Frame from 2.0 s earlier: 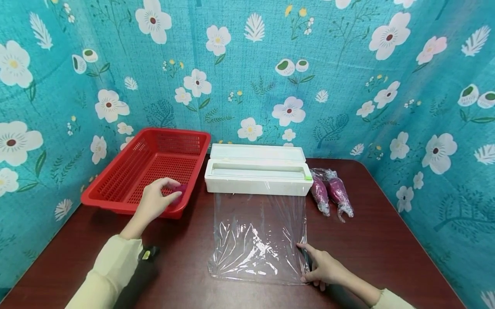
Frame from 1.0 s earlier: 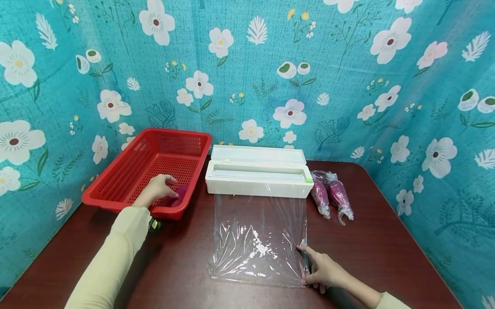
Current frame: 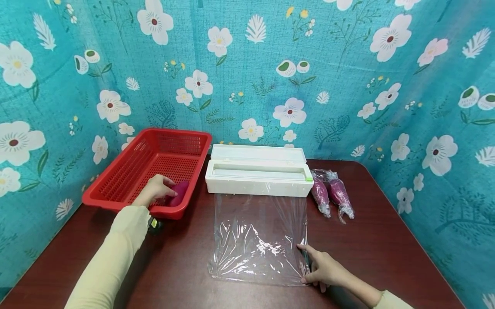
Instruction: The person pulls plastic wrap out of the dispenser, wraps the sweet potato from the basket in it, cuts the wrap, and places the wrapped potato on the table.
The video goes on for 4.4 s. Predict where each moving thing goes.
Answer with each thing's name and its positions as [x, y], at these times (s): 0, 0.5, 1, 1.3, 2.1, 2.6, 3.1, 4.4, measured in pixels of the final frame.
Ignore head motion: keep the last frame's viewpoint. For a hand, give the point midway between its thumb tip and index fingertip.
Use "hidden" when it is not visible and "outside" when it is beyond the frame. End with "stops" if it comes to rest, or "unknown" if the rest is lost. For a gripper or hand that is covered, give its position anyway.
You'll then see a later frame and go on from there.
purple sweet potato: [178, 193] [174, 176] [189, 162] [216, 171] [263, 231] [263, 240] stops
left hand: [179, 189] [172, 170] [186, 157] [215, 167] [266, 227] [267, 236] [263, 228] [218, 267]
right hand: [302, 262] [302, 262] [302, 262] [302, 263] [302, 263] [302, 263] [303, 263] [311, 266]

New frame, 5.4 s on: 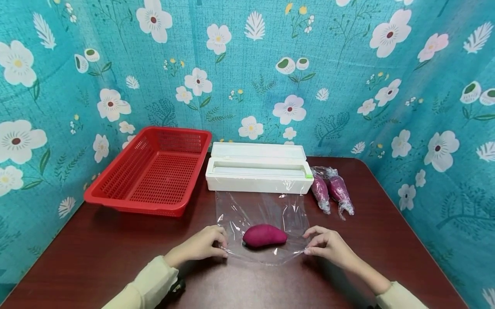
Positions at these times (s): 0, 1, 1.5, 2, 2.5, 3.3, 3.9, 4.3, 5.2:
purple sweet potato: [265, 235] [265, 235] [263, 230] [263, 229] [262, 225] [262, 217] [260, 212] [260, 209] [261, 197]
clear plastic wrap sheet: [263, 229] [263, 223] [261, 220] [261, 219] [261, 217] [261, 211] [260, 207] [260, 204] [261, 195]
left hand: [230, 256] [230, 229] [233, 224] [241, 227] [244, 233] [245, 221] [245, 215] [245, 204] [253, 197]
right hand: [310, 252] [309, 237] [304, 230] [297, 226] unknown

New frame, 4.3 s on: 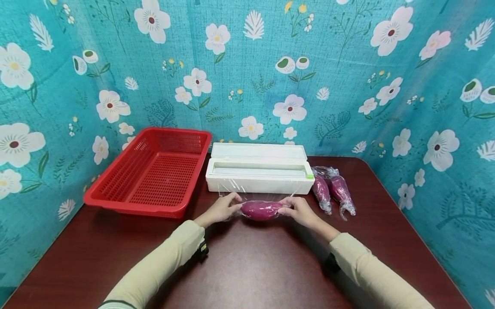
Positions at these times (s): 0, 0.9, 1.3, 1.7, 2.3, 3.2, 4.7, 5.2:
purple sweet potato: [261, 210] [262, 198] [260, 196] [261, 192] [261, 192] [260, 196] [255, 197] [255, 197]
clear plastic wrap sheet: [261, 205] [262, 196] [260, 195] [261, 191] [261, 192] [261, 195] [247, 194] [250, 194]
left hand: [246, 205] [254, 197] [253, 194] [254, 192] [253, 191] [252, 196] [291, 185] [305, 183]
right hand: [282, 209] [287, 199] [284, 193] [278, 192] [277, 192] [281, 195] [303, 181] [305, 182]

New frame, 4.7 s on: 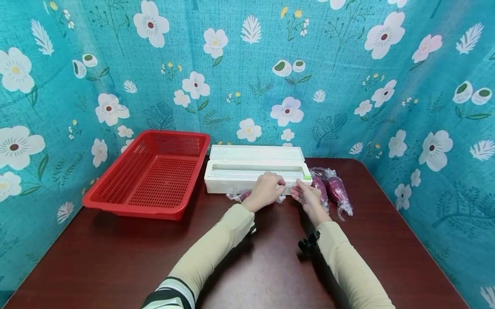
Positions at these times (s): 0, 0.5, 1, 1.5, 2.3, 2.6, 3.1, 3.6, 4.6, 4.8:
clear plastic wrap sheet: [245, 195] [248, 195] [250, 196] [254, 197] [256, 197] [255, 197] [255, 197] [245, 196] [269, 197] [266, 197]
green slide cutter: [307, 178] [307, 178] [307, 178] [308, 178] hidden hidden hidden [289, 178] [271, 176] [265, 176]
left hand: [288, 186] [303, 184] [307, 179] [308, 176] [307, 178] [306, 178] [303, 179] [291, 177] [281, 176] [274, 176]

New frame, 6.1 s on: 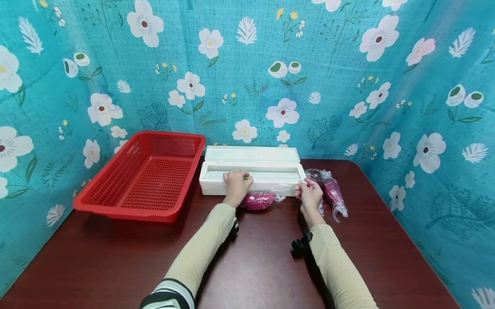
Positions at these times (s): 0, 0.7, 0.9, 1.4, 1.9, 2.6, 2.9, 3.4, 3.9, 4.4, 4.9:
purple sweet potato: [258, 201] [258, 201] [258, 201] [258, 201] [258, 201] [258, 201] [255, 202] [257, 201] [255, 206] [254, 208] [252, 211]
clear plastic wrap sheet: [259, 197] [257, 197] [257, 197] [257, 198] [258, 198] [257, 198] [258, 199] [259, 200] [257, 205] stops
green slide cutter: [246, 177] [226, 177] [223, 177] [212, 178] [210, 177] [207, 177] stops
left hand: [253, 177] [233, 176] [231, 176] [220, 175] [213, 174] [230, 178] [246, 196] [249, 200] [247, 206] [250, 207] [249, 214]
right hand: [306, 180] [306, 181] [305, 180] [306, 180] [306, 180] [310, 175] [291, 190] [277, 201] [275, 204] [275, 207] [275, 209]

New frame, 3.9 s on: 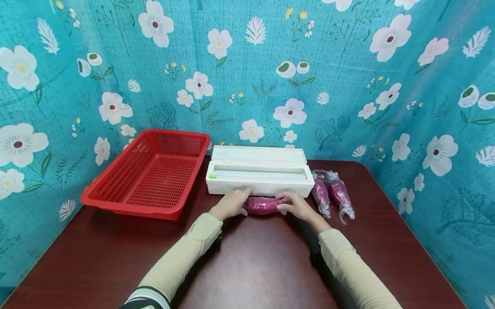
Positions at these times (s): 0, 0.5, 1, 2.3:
purple sweet potato: [263, 205] [263, 206] [262, 209] [301, 214]
clear plastic wrap sheet: [263, 205] [263, 206] [263, 209] [301, 214]
right hand: [281, 204] [281, 207] [281, 209] [312, 220]

